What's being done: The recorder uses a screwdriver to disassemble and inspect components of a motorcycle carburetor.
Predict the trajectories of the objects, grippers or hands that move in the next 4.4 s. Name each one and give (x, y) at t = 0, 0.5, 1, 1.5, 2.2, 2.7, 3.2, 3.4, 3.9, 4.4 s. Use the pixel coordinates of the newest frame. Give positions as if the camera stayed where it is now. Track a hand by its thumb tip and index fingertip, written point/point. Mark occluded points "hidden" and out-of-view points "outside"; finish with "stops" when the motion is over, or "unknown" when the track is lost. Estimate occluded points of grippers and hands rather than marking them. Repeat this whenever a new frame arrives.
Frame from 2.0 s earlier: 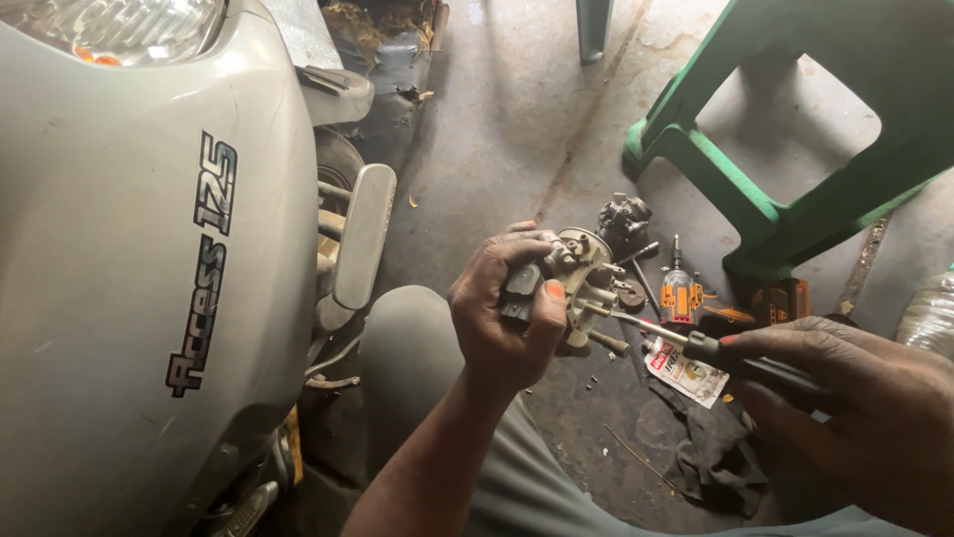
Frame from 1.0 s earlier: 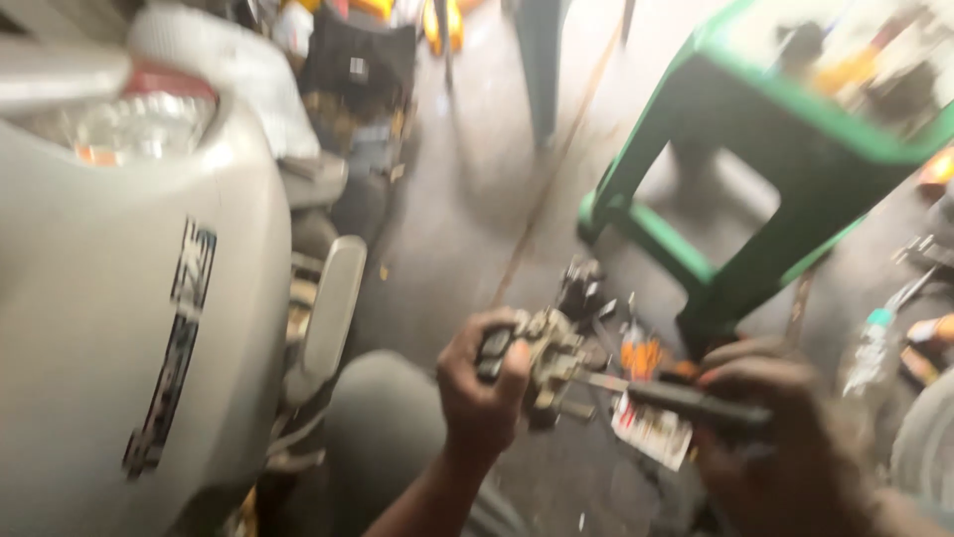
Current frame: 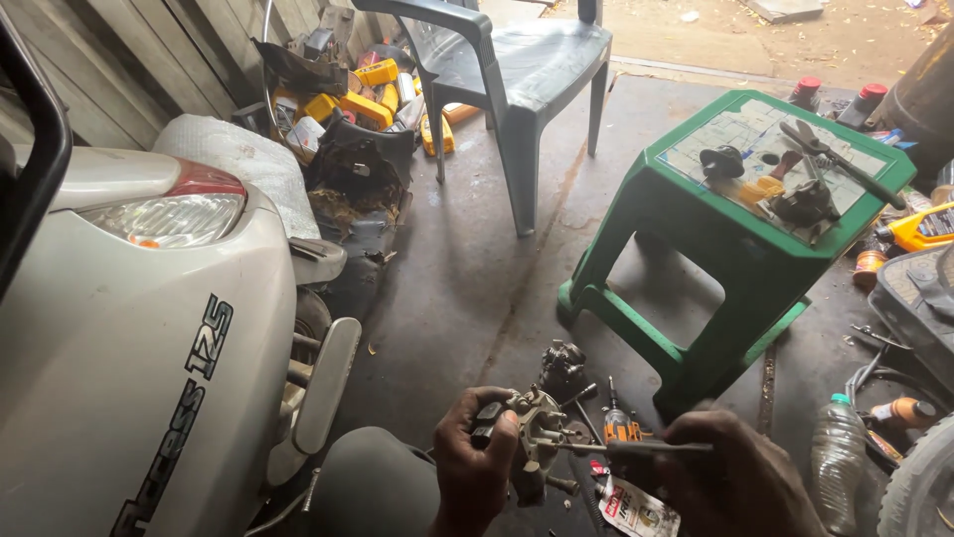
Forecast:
silver metal carburetor body: (528, 437) (527, 440) (532, 442) (537, 444) (561, 461) (569, 465) (563, 481) (579, 505) (593, 520) (603, 521)
grey-handled flat screwdriver: (629, 449) (628, 451) (627, 456) (631, 458) (696, 458) (638, 490) (791, 411) (804, 400) (761, 410) (666, 460)
small brass carburetor jet: hidden hidden hidden hidden (597, 451) (595, 458) (697, 413) (712, 404) (672, 421) (619, 476)
left hand: (508, 415)/(511, 400) (510, 417)/(513, 403) (513, 418)/(516, 403) (519, 421)/(522, 408) (530, 418)/(541, 414) (546, 424)/(556, 422) (540, 446)/(557, 433) (561, 476)/(582, 449) (580, 516)/(601, 459) (611, 527)/(625, 492)
right hand: (663, 470)/(677, 435) (665, 469)/(679, 430) (666, 478)/(674, 430) (666, 481)/(682, 425) (686, 483)/(679, 451) (612, 485)/(605, 456) (730, 424)/(720, 415) (747, 412)/(736, 406) (705, 428)/(697, 420) (634, 486)/(633, 469)

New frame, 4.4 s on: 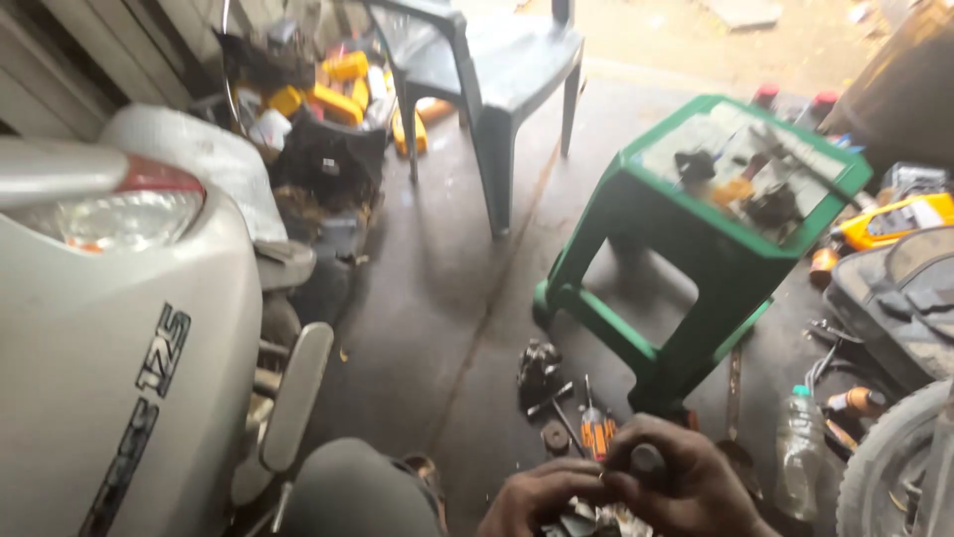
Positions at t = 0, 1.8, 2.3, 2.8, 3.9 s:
grey-handled flat screwdriver: (645, 456) hidden hidden hidden (791, 460)
left hand: (593, 527)/(606, 490) (567, 493)/(579, 467) stops

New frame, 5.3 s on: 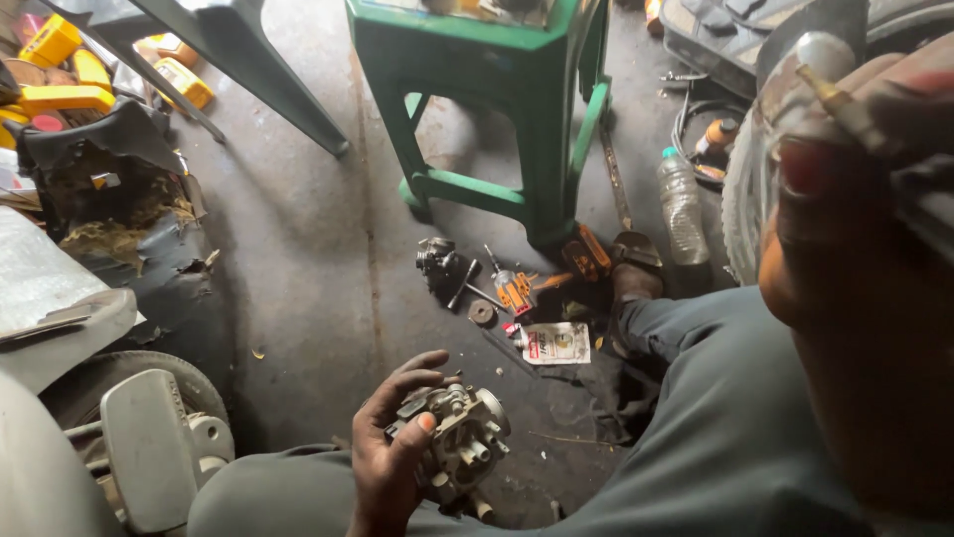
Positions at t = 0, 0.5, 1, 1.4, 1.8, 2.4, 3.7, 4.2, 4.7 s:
silver metal carburetor body: (455, 439) (460, 437) (467, 418) (431, 408) (436, 408) (445, 413) (454, 414) (433, 400) (425, 397)
grey-handled flat screwdriver: hidden hidden (784, 218) (484, 390) (487, 397) hidden (487, 423) (615, 270) (504, 333)
small brass carburetor jet: hidden hidden hidden (432, 400) (440, 402) hidden hidden hidden (441, 378)
left hand: (426, 421)/(440, 379) (431, 416)/(444, 376) (423, 391)/(446, 359) (377, 380)/(401, 356) (390, 380)/(409, 358) (399, 390)/(424, 368) (407, 390)/(426, 370) (381, 384)/(399, 363) (374, 375)/(390, 351)

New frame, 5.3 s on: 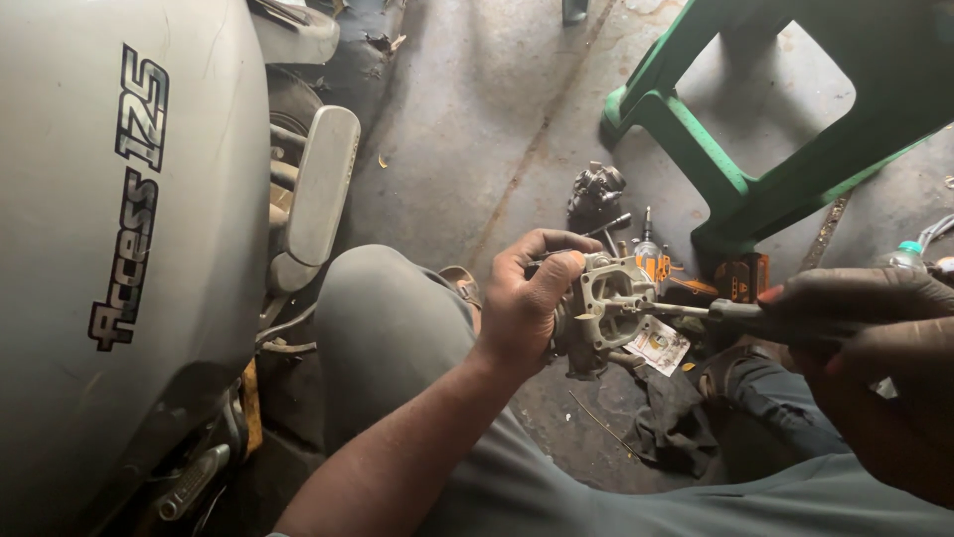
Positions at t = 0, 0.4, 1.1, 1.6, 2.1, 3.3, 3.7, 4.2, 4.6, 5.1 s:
silver metal carburetor body: (604, 310) (604, 309) (598, 306) (589, 297) (590, 298) (583, 294) stops
grey-handled flat screwdriver: (753, 318) (744, 321) (742, 324) (737, 323) (737, 322) (719, 328) stops
small brass carburetor jet: (634, 306) (631, 309) (624, 306) (620, 301) (622, 304) (615, 301) stops
left hand: (574, 258)/(592, 247) (573, 258)/(591, 247) (577, 259)/(588, 247) (569, 253)/(577, 238) (572, 255)/(575, 237) (567, 253)/(568, 234) stops
right hand: (797, 337)/(831, 337) (798, 341)/(814, 363) (772, 350)/(814, 294) (777, 344)/(808, 301) (775, 341)/(789, 311) (744, 341)/(767, 314) (742, 348)/(759, 315) (738, 356)/(749, 320) (732, 370)/(753, 325) (726, 361)/(744, 318)

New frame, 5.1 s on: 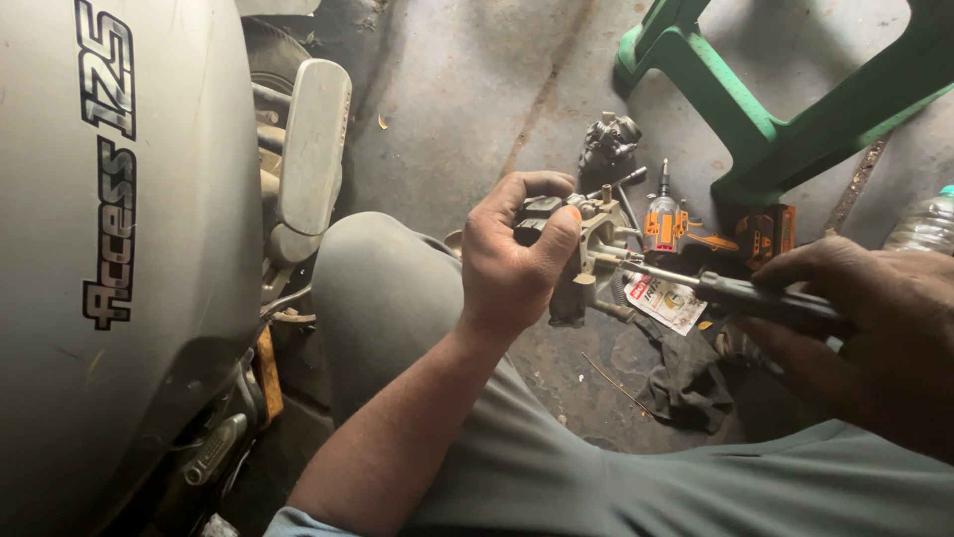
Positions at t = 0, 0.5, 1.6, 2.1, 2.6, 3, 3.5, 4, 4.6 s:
silver metal carburetor body: (586, 255) (584, 255) (451, 387) (449, 438) (448, 435) (447, 439) (463, 441) (471, 450) (470, 452)
grey-handled flat screwdriver: (736, 294) (728, 293) (627, 418) (597, 451) (591, 443) (594, 445) (614, 439) (604, 426) (595, 434)
left hand: (570, 212)/(569, 190) (568, 211)/(567, 191) (438, 329)/(444, 313) (443, 370)/(435, 370) (447, 368)/(427, 372) (447, 371)/(426, 376) (469, 370)/(442, 373) (482, 381)/(448, 384) (481, 381)/(448, 384)
right hand: (747, 324)/(768, 278) (733, 322)/(753, 268) (671, 440)/(636, 385) (651, 478)/(596, 429) (643, 467)/(584, 423) (646, 465)/(589, 425) (660, 465)/(629, 411) (654, 449)/(624, 405) (637, 461)/(619, 409)

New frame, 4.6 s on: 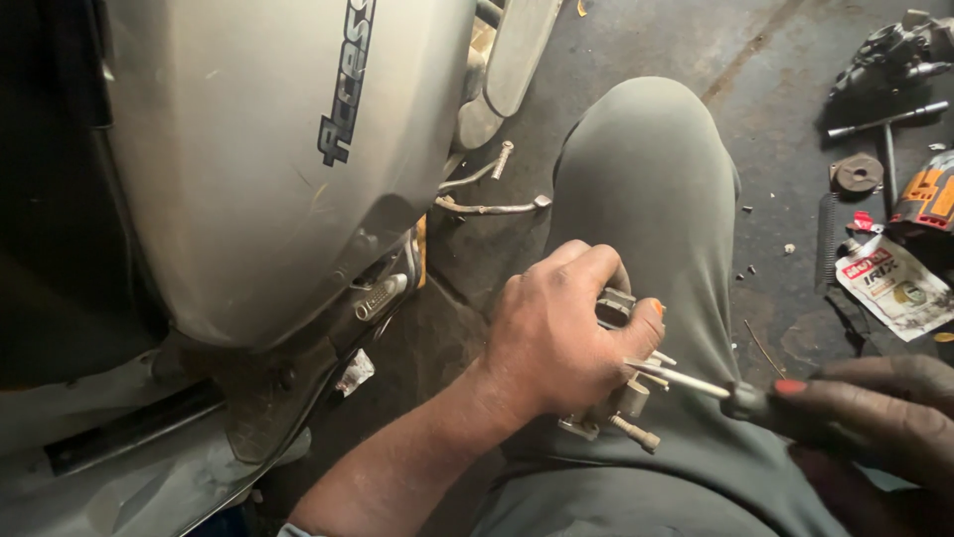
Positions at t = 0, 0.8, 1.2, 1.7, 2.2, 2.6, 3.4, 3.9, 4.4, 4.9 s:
silver metal carburetor body: (625, 379) (601, 349) (601, 351) (603, 352) (604, 351) (613, 364) (622, 372) stops
grey-handled flat screwdriver: (748, 403) (758, 413) (746, 409) (741, 410) (747, 411) (758, 407) (747, 394) (749, 377) (759, 390) (758, 391)
left hand: (657, 309)/(609, 306) (621, 276)/(598, 288) (621, 277)/(598, 288) (624, 280)/(597, 292) (625, 279)/(599, 290) (638, 296)/(596, 297) (651, 307)/(606, 305) (650, 306)/(605, 306) stops
right hand: (794, 443)/(796, 382) (806, 447)/(792, 401) (791, 444)/(759, 397) (786, 439)/(753, 399) (792, 444)/(766, 398) (799, 450)/(787, 391) (785, 424)/(771, 392) (797, 425)/(767, 382) (793, 432)/(784, 375) (801, 433)/(793, 377)

